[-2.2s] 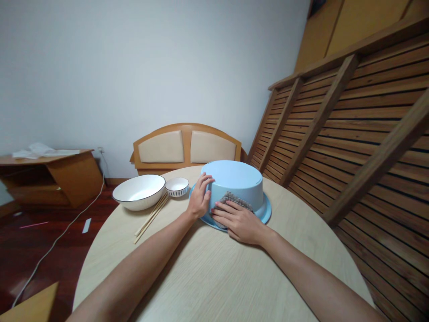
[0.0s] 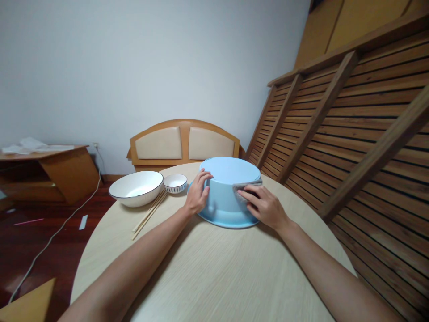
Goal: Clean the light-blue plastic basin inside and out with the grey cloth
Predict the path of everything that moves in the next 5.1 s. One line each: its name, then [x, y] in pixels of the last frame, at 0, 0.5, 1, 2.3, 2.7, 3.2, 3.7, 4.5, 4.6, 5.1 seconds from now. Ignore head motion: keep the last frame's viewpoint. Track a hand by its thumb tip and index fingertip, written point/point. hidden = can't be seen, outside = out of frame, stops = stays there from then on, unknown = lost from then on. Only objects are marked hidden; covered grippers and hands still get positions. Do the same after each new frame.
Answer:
grey cloth: [247, 189] [234, 198] [252, 189] [229, 202] [236, 206] [225, 210] [234, 211] [241, 215] [235, 210] [229, 208]
right hand: [248, 200]/[236, 192] [227, 217]/[216, 214] [254, 196]/[247, 183] [226, 217]/[216, 213] [236, 221]/[223, 218] [222, 225]/[211, 223] [232, 226]/[222, 226] [240, 225]/[231, 227] [230, 225]/[222, 226] [221, 219]/[212, 216]

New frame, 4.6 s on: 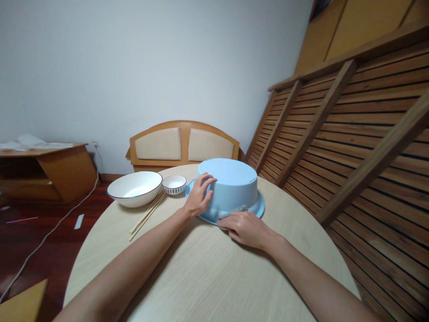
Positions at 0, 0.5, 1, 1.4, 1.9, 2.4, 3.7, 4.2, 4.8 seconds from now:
grey cloth: [233, 213] [228, 211] [249, 212] [243, 216] [232, 217] [261, 195] [249, 189] [242, 195] [243, 183]
right hand: [228, 228]/[220, 229] [219, 222]/[211, 219] [255, 213]/[246, 214] [250, 216]/[241, 217] [238, 218]/[228, 218] [265, 187]/[262, 178] [247, 202]/[242, 186] [230, 212]/[215, 206] [236, 198]/[225, 183]

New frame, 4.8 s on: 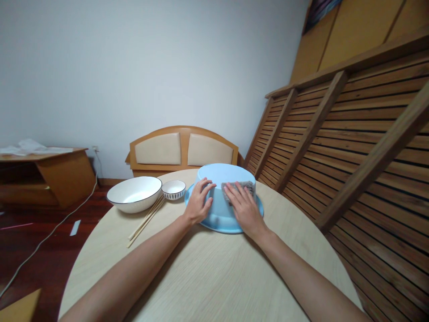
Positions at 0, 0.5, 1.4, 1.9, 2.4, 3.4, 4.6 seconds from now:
grey cloth: [241, 189] [249, 188] [224, 211] [226, 212] [226, 210] [231, 207] [243, 191]
left hand: [213, 198]/[216, 186] [215, 202]/[216, 186] [203, 190]/[208, 187] [210, 194]/[215, 188] [205, 205]/[213, 190] [207, 220]/[208, 220] [206, 219]/[207, 223]
right hand: [234, 203]/[223, 188] [251, 196]/[243, 182] [209, 226]/[198, 219] [218, 234]/[208, 231] [215, 231]/[209, 228] [223, 220]/[213, 217] [237, 210]/[226, 206]

